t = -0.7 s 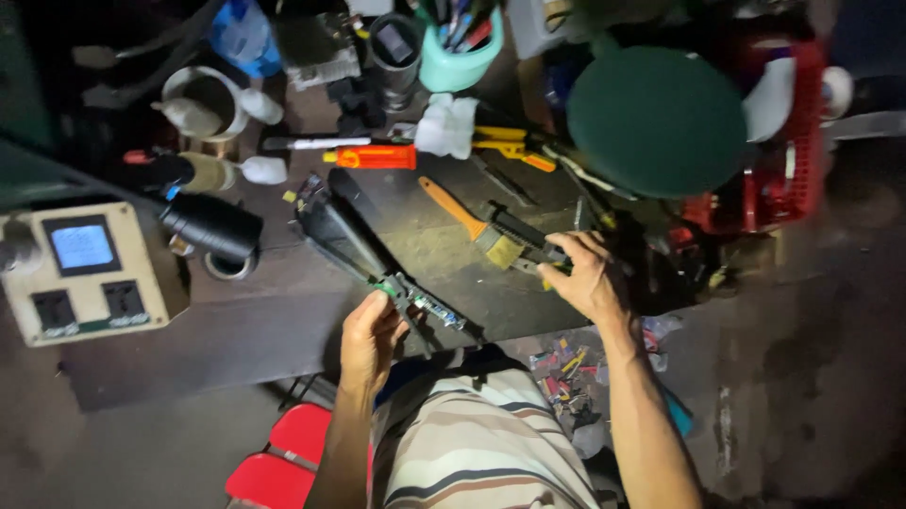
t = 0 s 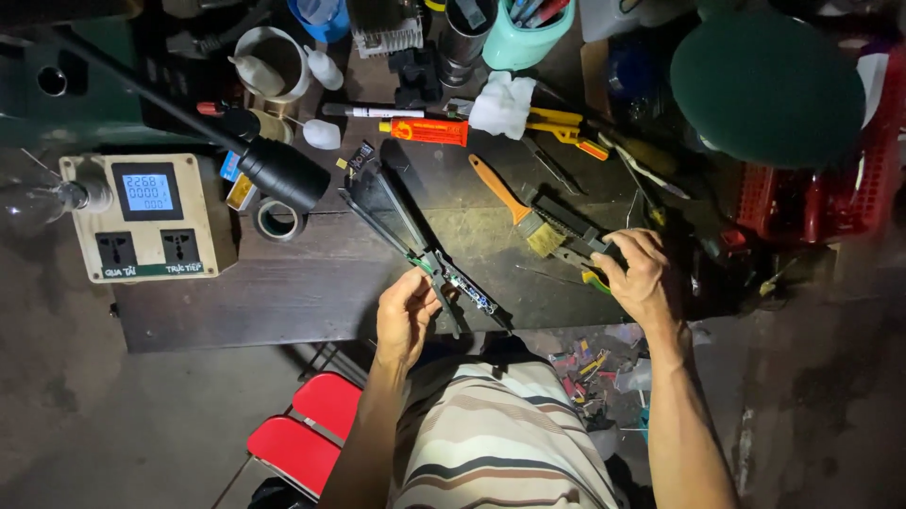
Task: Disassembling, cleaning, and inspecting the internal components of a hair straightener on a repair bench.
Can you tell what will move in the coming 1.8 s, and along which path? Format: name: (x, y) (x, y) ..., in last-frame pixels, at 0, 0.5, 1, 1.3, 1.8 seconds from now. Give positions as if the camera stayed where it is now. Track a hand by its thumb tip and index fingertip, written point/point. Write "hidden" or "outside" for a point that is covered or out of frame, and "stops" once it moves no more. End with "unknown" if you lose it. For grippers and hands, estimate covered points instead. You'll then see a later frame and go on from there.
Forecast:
black comb-toothed straightener casing: (589, 238) (493, 286) (501, 286) (503, 290) (528, 287)
left hand: (421, 277)/(432, 275) (412, 288)/(424, 278) (404, 294)/(414, 280) (405, 295)/(415, 280) (417, 293)/(421, 302)
right hand: (593, 255)/(606, 240) (520, 296)/(514, 280) (520, 304)/(538, 268) (518, 321)/(531, 296) (529, 342)/(552, 313)

